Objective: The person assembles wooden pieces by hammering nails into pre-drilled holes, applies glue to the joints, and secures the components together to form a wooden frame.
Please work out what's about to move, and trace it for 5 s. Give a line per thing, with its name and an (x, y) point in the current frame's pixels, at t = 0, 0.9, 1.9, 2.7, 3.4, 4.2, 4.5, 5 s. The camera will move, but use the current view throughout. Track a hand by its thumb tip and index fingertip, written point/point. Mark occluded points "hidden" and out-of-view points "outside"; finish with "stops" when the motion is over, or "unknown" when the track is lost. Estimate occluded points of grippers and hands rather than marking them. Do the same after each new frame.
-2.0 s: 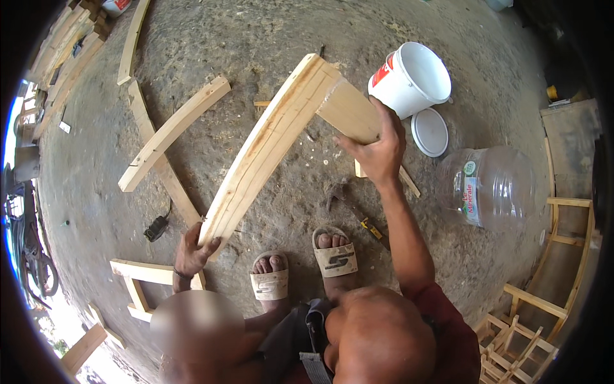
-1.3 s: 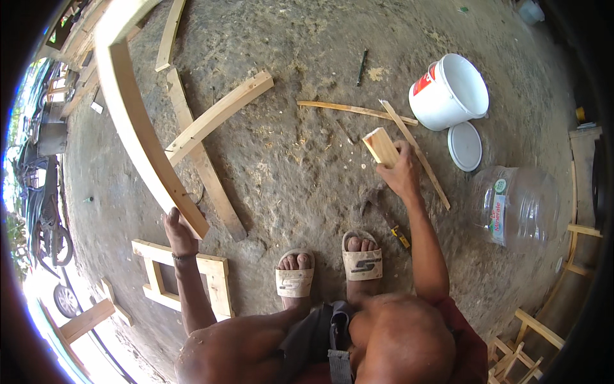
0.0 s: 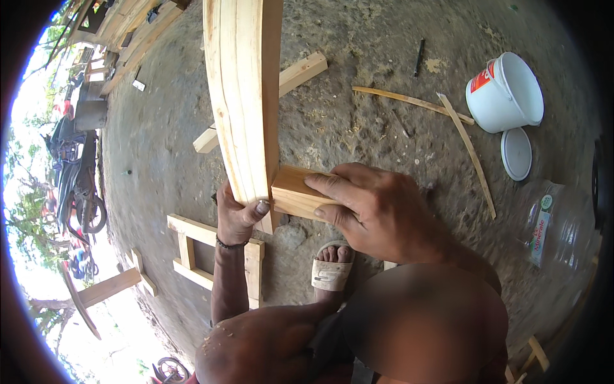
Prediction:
curved wooden rail with attached leg: (240, 82) (241, 87) (245, 94) (244, 95) (247, 96) (269, 102) (308, 54) (338, 89)
short wooden block: (307, 195) (311, 196) (311, 192) (312, 186) (314, 186) (301, 187) (268, 164) (286, 154)
left hand: (268, 204)/(259, 170) (269, 206)/(257, 174) (267, 210)/(261, 177) (270, 204)/(259, 173) (274, 203)/(260, 173) (271, 202)/(250, 158) (260, 154)/(231, 116) (271, 155)/(261, 126)
right hand: (327, 211)/(318, 179) (327, 212)/(317, 181) (324, 211)/(321, 182) (326, 208)/(322, 180) (329, 204)/(324, 177) (321, 197)/(316, 157) (301, 150)/(293, 113) (304, 144)/(301, 120)

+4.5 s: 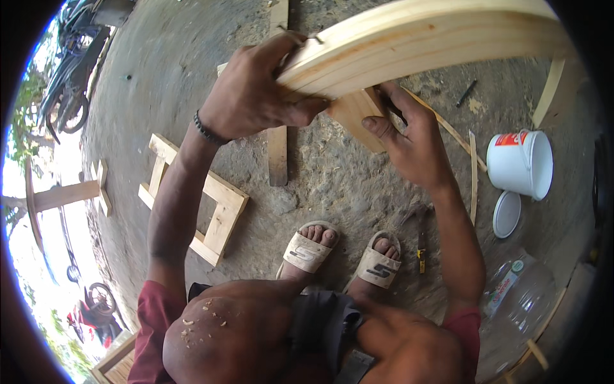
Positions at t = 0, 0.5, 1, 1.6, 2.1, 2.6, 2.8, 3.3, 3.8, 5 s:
curved wooden rail with attached leg: (422, 40) (410, 82) (409, 104) (411, 103) (409, 102) (410, 102) (409, 102) (411, 101) (422, 103) (415, 103)
short wooden block: (359, 117) (337, 117) (339, 123) stops
claw hammer: (421, 240) (421, 240) hidden hidden hidden hidden hidden (424, 238) (427, 150) hidden
left hand: (319, 103)/(307, 51) (309, 110)/(315, 78) (319, 121)/(327, 93) (319, 118)/(333, 87) (319, 114)/(333, 83) (321, 114)/(334, 83) (319, 113)/(334, 82) (320, 116)/(332, 86) (331, 117)/(338, 89) (331, 118)/(340, 87)
right hand: (364, 119)/(369, 81) (344, 116)/(350, 92) (344, 125)/(348, 105) (346, 123)/(350, 105) (348, 119)/(347, 101) (347, 115)/(345, 102) (361, 134)/(368, 117) (417, 255)/(432, 245) (433, 197)/(432, 180) (483, 204)/(475, 174)

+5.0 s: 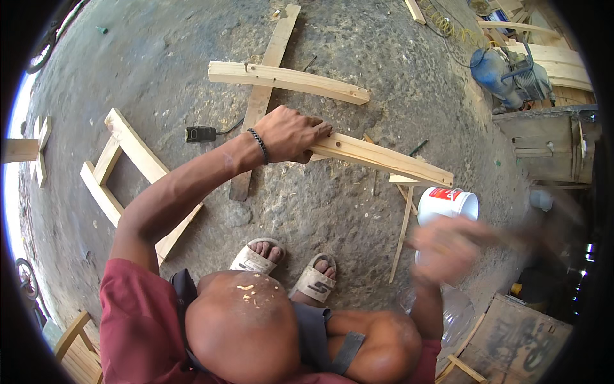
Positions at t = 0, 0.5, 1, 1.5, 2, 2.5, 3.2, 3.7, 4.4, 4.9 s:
claw hammer: (508, 238) (496, 210) (371, 181) (365, 179) (417, 170) (392, 157) (374, 173) (368, 179) (380, 171) (386, 155)
left hand: (306, 152)/(323, 127) (308, 151)/(324, 127) (306, 151)/(316, 130) (299, 150)/(324, 121) (305, 149)/(314, 129) (303, 151)/(308, 135) (294, 151)/(304, 136) (295, 140)/(296, 136) (290, 142)/(293, 135) (291, 146)/(295, 140)
right hand: (435, 251)/(429, 232) (405, 216)/(407, 207) (369, 202)/(379, 197) (362, 198)/(372, 191) (400, 197)/(401, 197) (388, 180)/(390, 184) (369, 195)/(373, 192) (361, 198)/(365, 196) (373, 191)/(377, 190) (383, 172)/(385, 178)

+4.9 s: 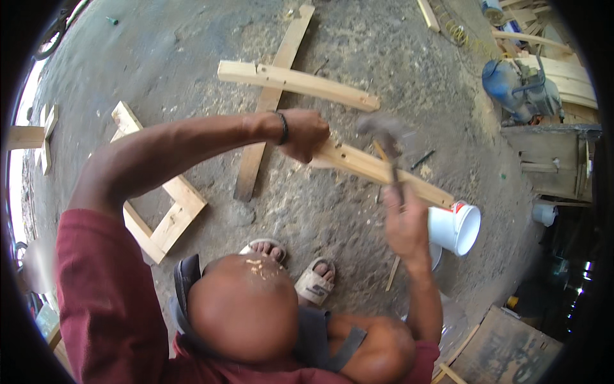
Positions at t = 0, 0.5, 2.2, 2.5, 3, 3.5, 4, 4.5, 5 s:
curved wooden rail with attached leg: (382, 173) (395, 174) (387, 180) (387, 185) (385, 183) (387, 181) (385, 186) (390, 185) (390, 183)
short wooden block: (319, 164) (319, 164) (319, 164) (319, 164) (324, 174) (327, 176) (331, 175) (336, 175) (340, 174)
claw hammer: (394, 168) (421, 160) (348, 237) (335, 247) (331, 247) (334, 247) (343, 251) stops
long metal nail: (381, 195) (381, 195) (381, 195) (381, 195) (381, 195) (381, 195) (381, 195) (381, 195) (376, 236)
left hand: (300, 150)/(304, 144) (316, 147)/(318, 142) (315, 159)/(344, 134) (311, 162)/(339, 140) (306, 167)/(337, 137) (307, 165)/(331, 142) (309, 172)/(329, 140) (318, 172)/(334, 151) (327, 167)/(349, 140)
right hand: (389, 185)/(391, 190) (408, 193)/(408, 192) (346, 247)/(352, 243) (334, 253)/(341, 250) (329, 252)/(337, 247) (328, 253)/(336, 246) (362, 228)/(368, 225) (370, 198)/(374, 201) (367, 230)/(366, 232)

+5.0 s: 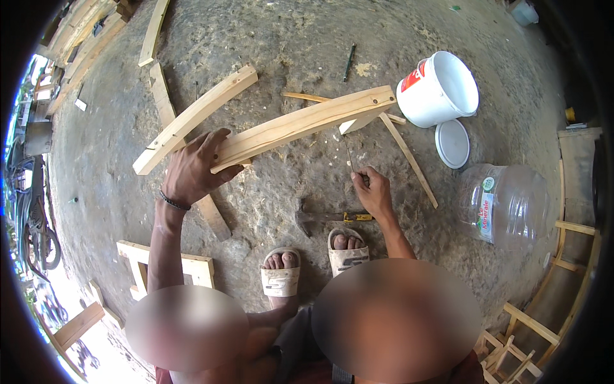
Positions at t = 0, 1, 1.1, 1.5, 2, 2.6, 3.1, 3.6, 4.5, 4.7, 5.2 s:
curved wooden rail with attached leg: (302, 123) (285, 124) (285, 124) (289, 122) (283, 125) (283, 126) (282, 128) (279, 128) stops
claw hammer: (331, 217) (331, 217) (331, 217) (329, 221) (388, 199) (417, 124) (562, 132) (439, 120) (595, 168) (558, 146) (470, 118)
long metal nail: (361, 175) (353, 162) (345, 150) (362, 93) (361, 94) (365, 94) (364, 93) (368, 92) (373, 92) stops
left hand: (236, 167)/(227, 132) (338, 181)/(339, 174) (335, 158)/(337, 149) (337, 100)/(341, 91) (337, 104)/(341, 92) (343, 104)/(348, 94) (344, 105)/(347, 95) (348, 101)/(350, 91) (357, 102)/(357, 94) stops
right hand: (353, 174)/(357, 176) (337, 200)/(339, 192) (339, 210)/(343, 197) (349, 228)/(351, 214) (383, 227)/(379, 227) (419, 148)/(421, 142) (470, 159)/(462, 149) (429, 152)/(429, 146) (581, 155)/(575, 122) (476, 150)/(474, 131) (450, 145)/(447, 145)

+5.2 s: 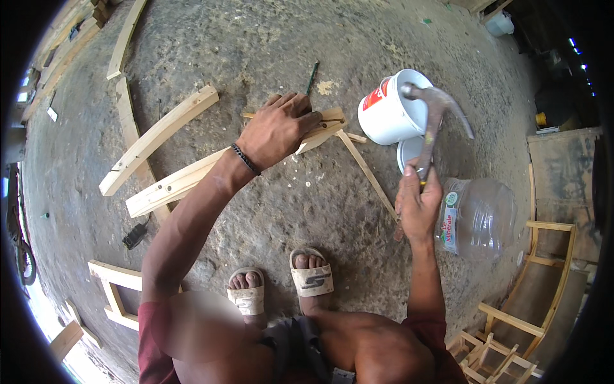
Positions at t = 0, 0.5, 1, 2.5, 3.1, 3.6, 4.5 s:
curved wooden rail with attached leg: (230, 159) (229, 158) (228, 159) (239, 158) (229, 157) (228, 158) (218, 163)
claw hammer: (428, 144) (389, 143) (379, 145) (563, 206) (384, 146) (370, 154) (365, 149)
long metal nail: (331, 120) (330, 120) (330, 120) (337, 121) (327, 116) (307, 124) (306, 123)
left hand: (312, 128)/(316, 117) (314, 127)/(314, 116) (315, 124)/(312, 114) (308, 128)/(312, 118) (308, 124)/(310, 113) (287, 133)/(292, 121) (291, 133)/(298, 121)
right hand: (407, 169)/(404, 168) (380, 171)/(382, 170) (376, 170)/(380, 171) (521, 199)/(501, 171) (373, 175)/(372, 174) (362, 180)/(364, 177) (357, 172)/(360, 168)

